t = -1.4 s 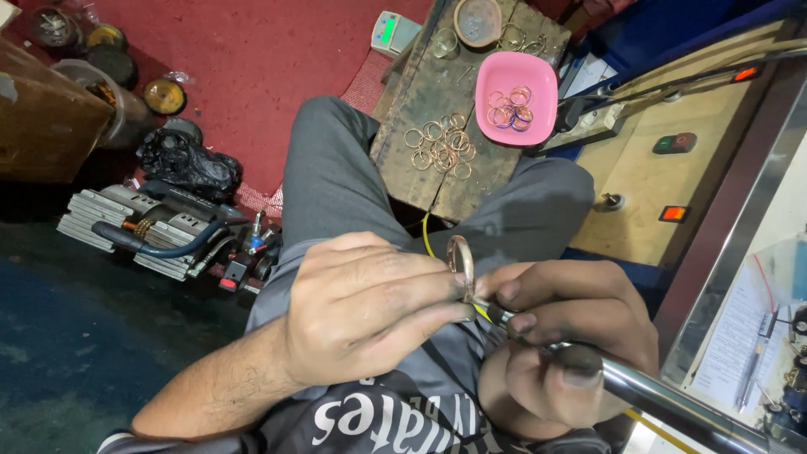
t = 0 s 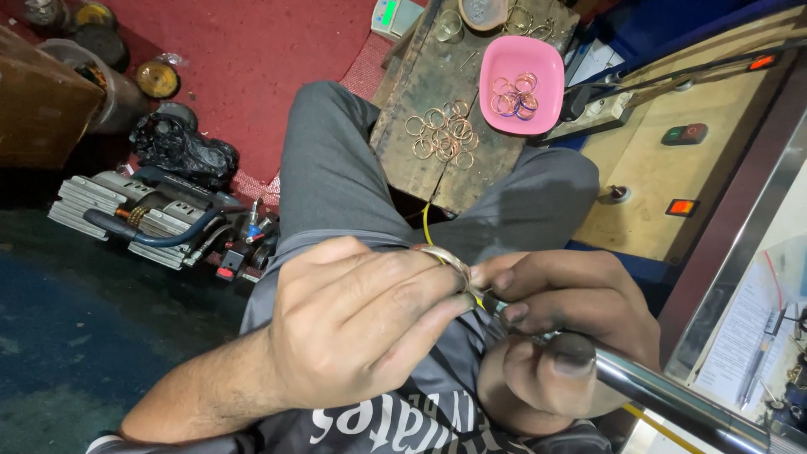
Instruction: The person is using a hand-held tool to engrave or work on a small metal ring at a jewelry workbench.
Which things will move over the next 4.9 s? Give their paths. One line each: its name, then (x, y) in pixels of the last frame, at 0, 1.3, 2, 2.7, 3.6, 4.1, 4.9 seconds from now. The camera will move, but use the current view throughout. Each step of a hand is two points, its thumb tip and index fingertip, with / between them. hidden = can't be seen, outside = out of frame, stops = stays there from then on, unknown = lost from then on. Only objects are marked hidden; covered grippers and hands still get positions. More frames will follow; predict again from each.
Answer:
copper-colored metal ring: (444, 267) (441, 264) (442, 261) (454, 257) (457, 266) (435, 280) (422, 285)
steel rotary engraving handpiece: (628, 380) (626, 376) (629, 378) (630, 370) (636, 383) (628, 399) (608, 403)
left hand: (466, 295)/(457, 281) (463, 293)/(453, 280) (467, 298)/(458, 282) (473, 300)/(465, 276) (471, 307)/(460, 283) (473, 313)/(447, 293) (457, 307)/(439, 300)
right hand: (545, 312)/(518, 318) (567, 328)/(515, 311) (551, 320)/(522, 316) (567, 317)/(520, 314) (531, 318)/(520, 318) (543, 357)/(531, 344) (523, 362)/(515, 356)

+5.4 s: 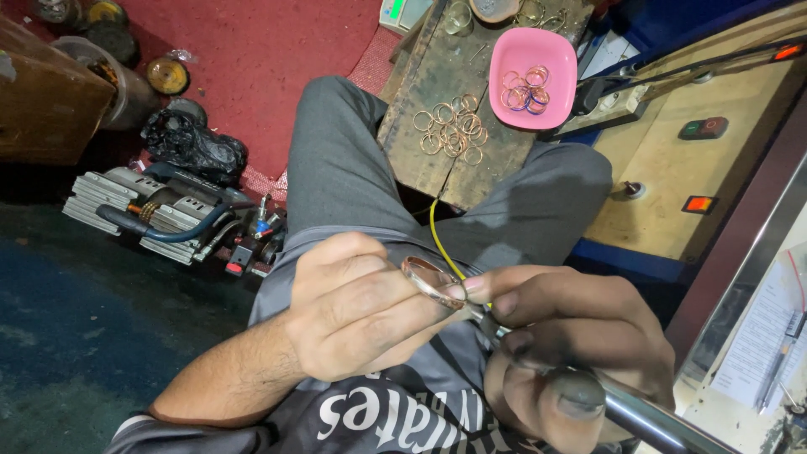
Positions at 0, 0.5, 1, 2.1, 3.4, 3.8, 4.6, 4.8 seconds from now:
copper-colored metal ring: (434, 282) (435, 279) (436, 279) (434, 276) (442, 262) (458, 258) (438, 270) (435, 266)
steel rotary engraving handpiece: (628, 410) (623, 407) (619, 404) (618, 390) (627, 387) (625, 390) (620, 387) (616, 388)
left hand: (459, 303)/(455, 297) (469, 299)/(453, 291) (467, 298)/(453, 291) (475, 295)/(451, 287) (475, 292)/(460, 276) (474, 299)/(458, 278) stops
right hand: (549, 363)/(529, 354) (515, 362)/(527, 350) (533, 357)/(521, 350) (519, 354)/(524, 338) (533, 348)/(530, 329) (573, 354)/(526, 339) (552, 354)/(522, 335) (499, 346)/(526, 336)

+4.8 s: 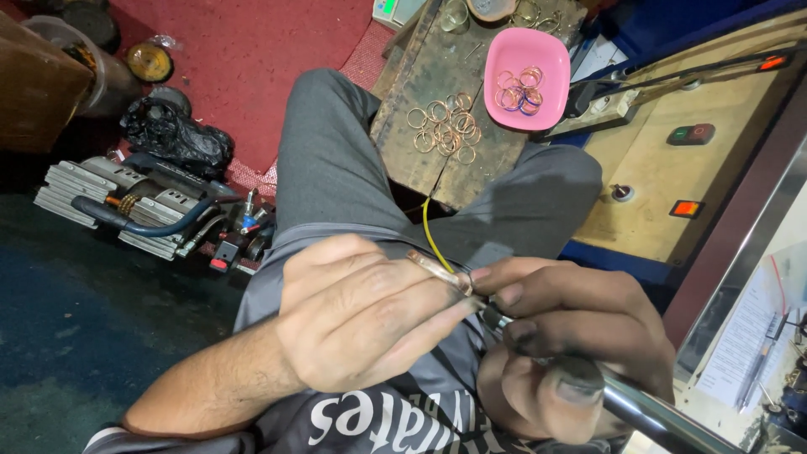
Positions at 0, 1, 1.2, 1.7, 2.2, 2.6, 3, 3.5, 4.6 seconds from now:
copper-colored metal ring: (439, 271) (438, 264) (438, 262) (447, 258) (451, 248) (459, 245) (467, 246) (472, 249) (474, 252)
steel rotary engraving handpiece: (625, 399) (623, 383) (623, 384) (637, 376) stops
left hand: (474, 300)/(462, 288) (464, 291)/(457, 288) (465, 289)/(454, 288) (474, 292)/(462, 279) (471, 282)/(467, 269) (477, 285)/(467, 269) (479, 290)/(466, 269) stops
right hand: (506, 355)/(531, 343) (543, 319)/(524, 323) (542, 323)/(523, 323) (576, 332)/(534, 312) (581, 336)/(527, 309) (550, 311)/(535, 306) (545, 314)/(536, 309) (579, 326)/(532, 317) (580, 337)/(528, 313)

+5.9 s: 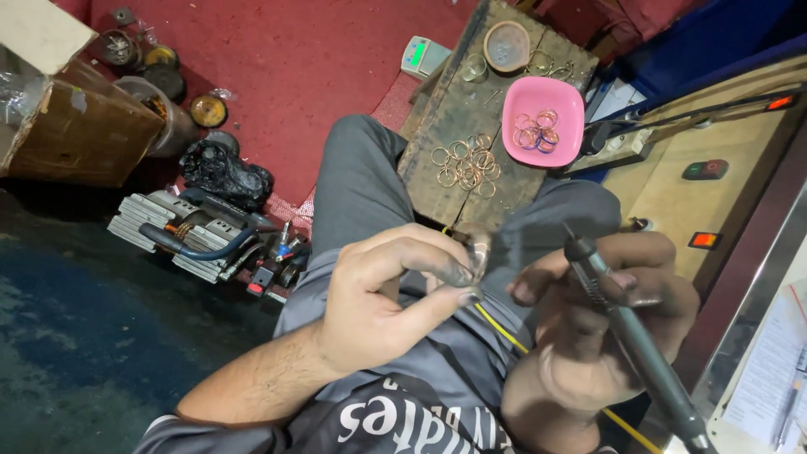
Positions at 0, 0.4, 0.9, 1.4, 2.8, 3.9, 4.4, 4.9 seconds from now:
copper-colored metal ring: (478, 259) (483, 258) (468, 260) (472, 260) (483, 264) (466, 265) (462, 264) (458, 263)
steel rotary engraving handpiece: (634, 340) (654, 349) (634, 362) (631, 366) (630, 365) (620, 358) (618, 354) (611, 349)
left hand: (475, 290)/(458, 281) (479, 292)/(478, 265) (485, 292)/(471, 272) (485, 295)/(476, 271) (486, 300)/(479, 280) (489, 301)/(476, 280) (490, 296)/(475, 278) (487, 289)/(474, 273)
right hand: (597, 313)/(619, 292) (644, 359)/(579, 299) (540, 329)/(542, 315) (536, 326)/(545, 313) (550, 322)/(544, 316) (551, 319)/(540, 311) (550, 313)/(538, 309) (554, 300)/(530, 301)

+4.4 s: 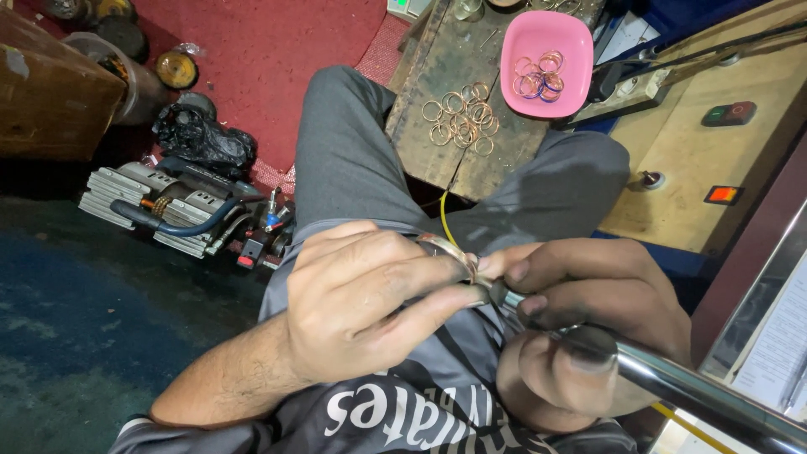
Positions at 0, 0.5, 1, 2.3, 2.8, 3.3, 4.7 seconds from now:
steel rotary engraving handpiece: (641, 368) (632, 364) (627, 360) (627, 356) (633, 357) (636, 360) (634, 371)
left hand: (482, 294)/(464, 273) (478, 286)/(462, 267) (474, 280)/(458, 260) (472, 278)/(455, 259) (476, 283)/(459, 263) (477, 285)/(463, 266) (483, 287)/(464, 272)
right hand: (556, 318)/(541, 306) (561, 302)/(531, 298) (551, 312)/(524, 294) (570, 312)/(526, 294) (533, 300)/(535, 297) (520, 316)/(539, 300) (539, 309)/(525, 313)

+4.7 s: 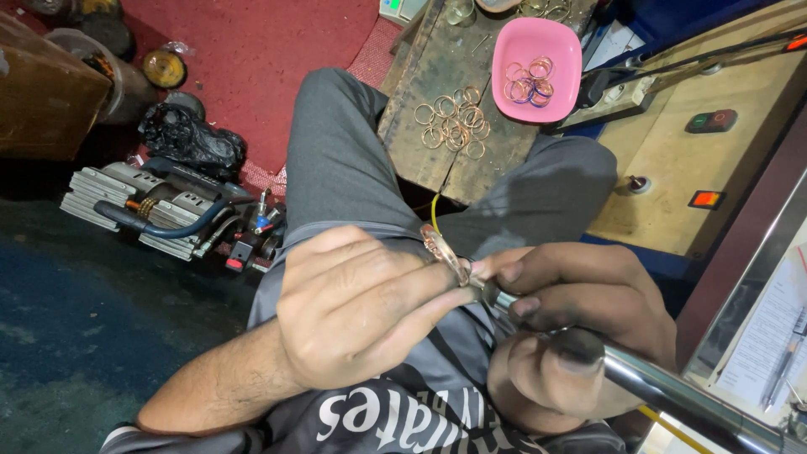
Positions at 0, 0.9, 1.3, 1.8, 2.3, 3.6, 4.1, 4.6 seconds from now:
right hand: (534, 310)/(521, 315) (552, 329)/(529, 310) (556, 322)/(532, 305) (533, 308)/(530, 304) (558, 318)/(517, 308) (518, 312)/(527, 308) (538, 306)/(529, 309) (535, 311)/(532, 308)

